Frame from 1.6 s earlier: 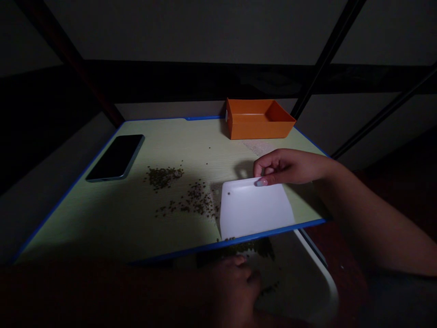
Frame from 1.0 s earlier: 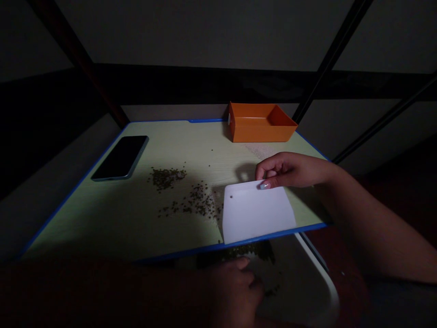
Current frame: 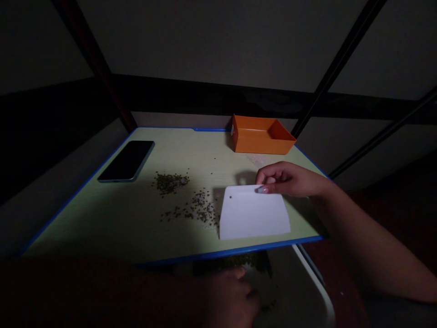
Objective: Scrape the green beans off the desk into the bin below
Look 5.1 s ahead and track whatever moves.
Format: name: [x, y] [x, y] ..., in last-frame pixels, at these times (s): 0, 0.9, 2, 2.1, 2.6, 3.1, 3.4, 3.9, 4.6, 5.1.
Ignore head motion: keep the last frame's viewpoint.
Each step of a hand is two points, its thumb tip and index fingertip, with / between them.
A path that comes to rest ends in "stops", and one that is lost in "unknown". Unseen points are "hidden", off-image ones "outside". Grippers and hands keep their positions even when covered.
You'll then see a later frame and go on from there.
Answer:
white plastic scraper: [254, 211] [236, 188] [257, 195] [258, 196] [258, 202] [256, 202] [255, 208] [256, 212] [260, 218] [259, 216]
left hand: outside/[247, 310] [252, 320]/[247, 313] outside outside/[242, 327] outside outside/[257, 311] outside/[275, 318] outside outside/[247, 310] outside/[247, 311]
right hand: [258, 195]/[259, 193] [243, 174]/[244, 176] [258, 175]/[257, 177] [257, 175]/[257, 178] [258, 178]/[256, 181] [256, 181]/[262, 182] [257, 186]/[262, 187] [259, 191]/[265, 191] [261, 196]/[270, 198] [260, 193]/[272, 197]

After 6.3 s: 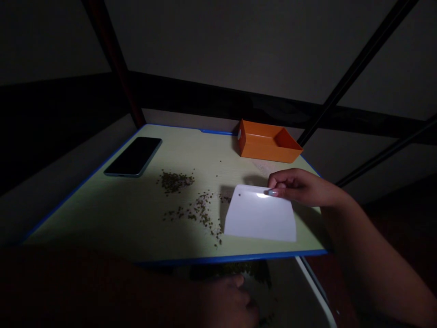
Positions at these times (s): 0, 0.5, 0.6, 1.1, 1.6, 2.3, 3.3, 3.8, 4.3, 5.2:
white plastic scraper: [261, 213] [259, 211] [259, 213] [258, 216] [260, 212] [260, 215] [253, 206] [256, 209] [255, 210] [258, 206]
left hand: outside/[235, 325] outside outside outside/[238, 324] outside/[238, 322] outside/[239, 322] outside/[239, 325] outside outside outside

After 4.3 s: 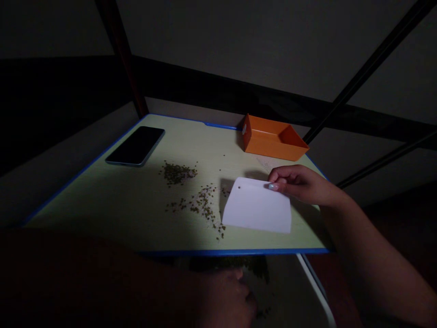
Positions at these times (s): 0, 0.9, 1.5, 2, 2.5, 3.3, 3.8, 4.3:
white plastic scraper: [257, 205] [261, 201] [257, 200] [261, 205] [258, 206] [257, 211] [256, 213] [256, 218]
left hand: [241, 325]/[233, 320] [243, 327]/[231, 320] [233, 327]/[232, 316] [239, 324]/[232, 318] [240, 325]/[235, 314] [244, 326]/[240, 312] outside/[242, 312] outside/[241, 312]
right hand: [269, 188]/[274, 193] [270, 185]/[277, 191] [268, 186]/[274, 189] [269, 187]/[274, 192] [266, 188]/[272, 194] [265, 191]/[270, 196] [264, 193]/[269, 198] [263, 197]/[268, 201]

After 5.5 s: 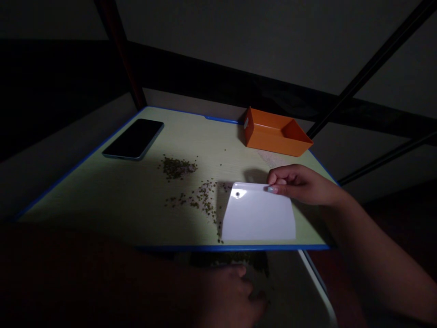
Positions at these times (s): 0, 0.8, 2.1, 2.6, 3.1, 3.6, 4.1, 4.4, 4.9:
white plastic scraper: [259, 212] [255, 210] [257, 204] [259, 198] [258, 201] [256, 206] [252, 208] [254, 210] [255, 211]
left hand: [250, 326]/[254, 309] outside/[248, 309] [250, 327]/[233, 320] outside/[221, 324] outside/[221, 326] outside outside outside outside/[243, 319]
right hand: [267, 193]/[274, 197] [262, 196]/[271, 197] [265, 191]/[273, 192] [266, 184]/[274, 186] [267, 184]/[275, 189] [265, 191]/[272, 193] [261, 189]/[264, 193] [262, 191]/[266, 194] [264, 191]/[268, 195]

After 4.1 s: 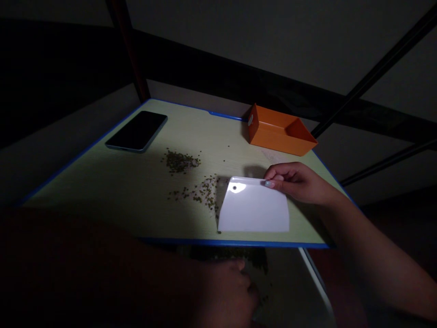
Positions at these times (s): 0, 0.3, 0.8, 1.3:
white plastic scraper: [254, 205] [256, 207] [257, 207] [267, 169]
left hand: outside/[226, 327] outside/[230, 323] outside/[241, 312] outside/[231, 325]
right hand: [264, 186]/[267, 191] [265, 188]/[268, 192] [267, 188]/[270, 193] [285, 154]/[289, 162]

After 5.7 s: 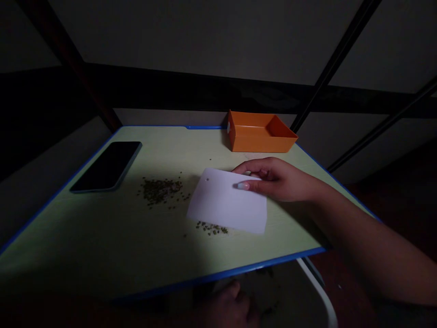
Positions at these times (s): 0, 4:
white plastic scraper: [229, 200] [232, 212]
white plastic bin: [273, 297] [266, 304]
left hand: outside/[243, 323] outside
right hand: [239, 190]/[231, 186] [241, 203]/[229, 190]

